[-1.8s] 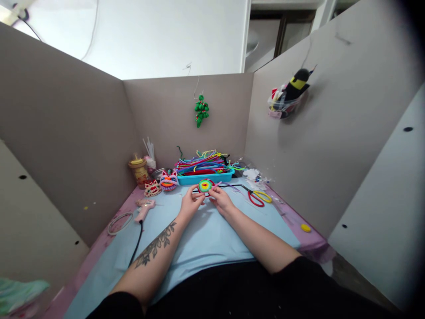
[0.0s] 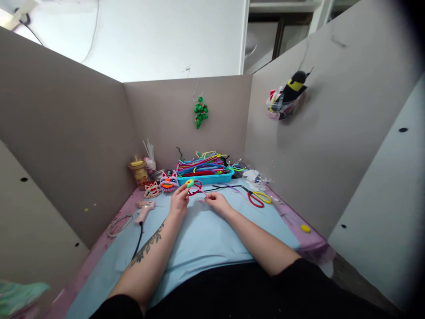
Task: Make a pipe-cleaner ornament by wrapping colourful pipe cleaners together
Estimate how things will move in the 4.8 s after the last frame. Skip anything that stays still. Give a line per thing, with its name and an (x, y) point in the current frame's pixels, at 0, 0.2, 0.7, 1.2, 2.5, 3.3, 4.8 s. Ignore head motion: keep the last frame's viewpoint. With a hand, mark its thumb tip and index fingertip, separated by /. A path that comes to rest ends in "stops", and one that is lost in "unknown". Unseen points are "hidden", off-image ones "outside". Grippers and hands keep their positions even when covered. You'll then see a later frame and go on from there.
multicoloured pipe-cleaner ornament with pink tail: (191, 184) (191, 184) (194, 189) (198, 192) (202, 191) (201, 187) (202, 187)
left hand: (190, 190)/(187, 185) (189, 190)/(187, 185) (196, 192)/(194, 189) (200, 196)/(199, 193) stops
right hand: (205, 199)/(207, 201) (205, 199)/(206, 201) (210, 191)/(211, 194) (212, 189)/(212, 191) (208, 193)/(212, 193) (206, 194)/(208, 193) (215, 187)/(215, 187)

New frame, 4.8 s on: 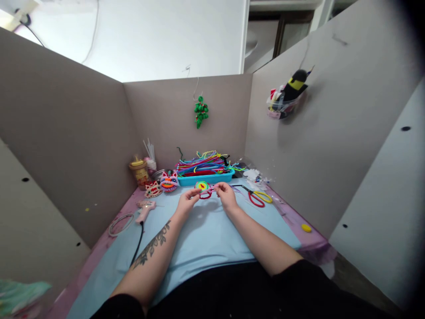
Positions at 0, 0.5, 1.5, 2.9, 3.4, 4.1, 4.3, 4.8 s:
right hand: (215, 187)/(216, 187) (212, 190)/(213, 188) (212, 191)/(211, 191) (209, 192)/(207, 191) stops

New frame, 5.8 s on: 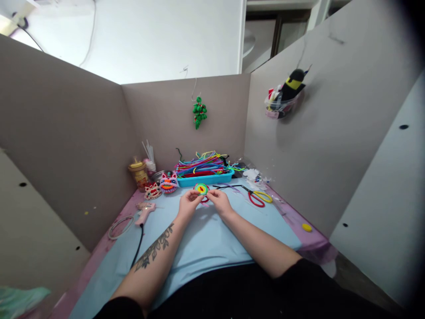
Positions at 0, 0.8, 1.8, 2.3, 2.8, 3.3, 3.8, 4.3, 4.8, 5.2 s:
multicoloured pipe-cleaner ornament with pink tail: (202, 190) (200, 188) (197, 188) (189, 188) (199, 189) (201, 190) stops
left hand: (204, 197)/(199, 194) (202, 196)/(198, 193) (199, 193)/(194, 191) (191, 191)/(185, 190) (200, 194)/(195, 192) (202, 196)/(198, 194) (203, 196)/(199, 194) (205, 197)/(199, 195) (206, 199)/(200, 196) (203, 195)/(195, 193)
right hand: (206, 193)/(207, 194) (207, 193)/(207, 192) (199, 203)/(201, 201) (221, 183)/(220, 187) (207, 196)/(205, 195) (207, 196)/(205, 196) (206, 196)/(204, 196) (207, 192)/(208, 194) stops

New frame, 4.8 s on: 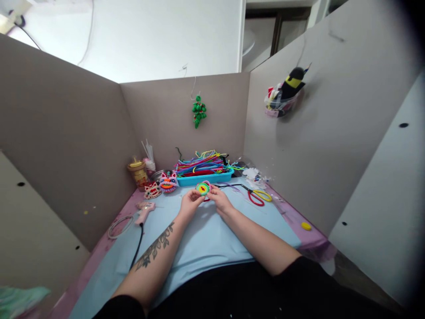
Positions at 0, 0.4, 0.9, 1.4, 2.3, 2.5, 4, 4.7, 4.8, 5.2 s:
left hand: (205, 198)/(199, 195) (203, 195)/(195, 192) (201, 194)/(194, 192) (196, 191)/(192, 191) (204, 197)/(199, 194) (203, 196)/(198, 193) (202, 196)/(201, 191) (204, 196)/(203, 193) (204, 197)/(203, 194) (204, 197)/(193, 182)

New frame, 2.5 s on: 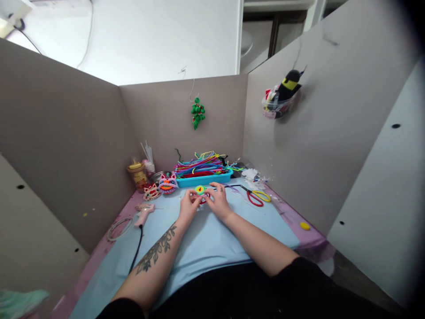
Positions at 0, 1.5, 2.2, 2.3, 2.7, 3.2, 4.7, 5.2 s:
left hand: (203, 197)/(197, 194) (202, 197)/(201, 192) (204, 197)/(203, 194) (204, 198)/(203, 195) (204, 198)/(193, 183) (205, 199)/(204, 193) stops

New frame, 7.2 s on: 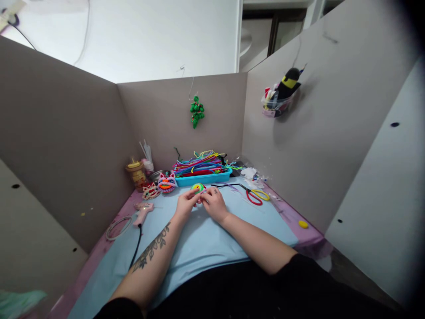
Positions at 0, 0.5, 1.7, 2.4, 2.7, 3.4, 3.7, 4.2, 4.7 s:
right hand: (203, 198)/(200, 200) (200, 206)/(194, 207) (206, 195)/(203, 195) (206, 195)/(202, 194) (204, 194)/(203, 194) (205, 194)/(204, 195) (203, 194)/(203, 197) stops

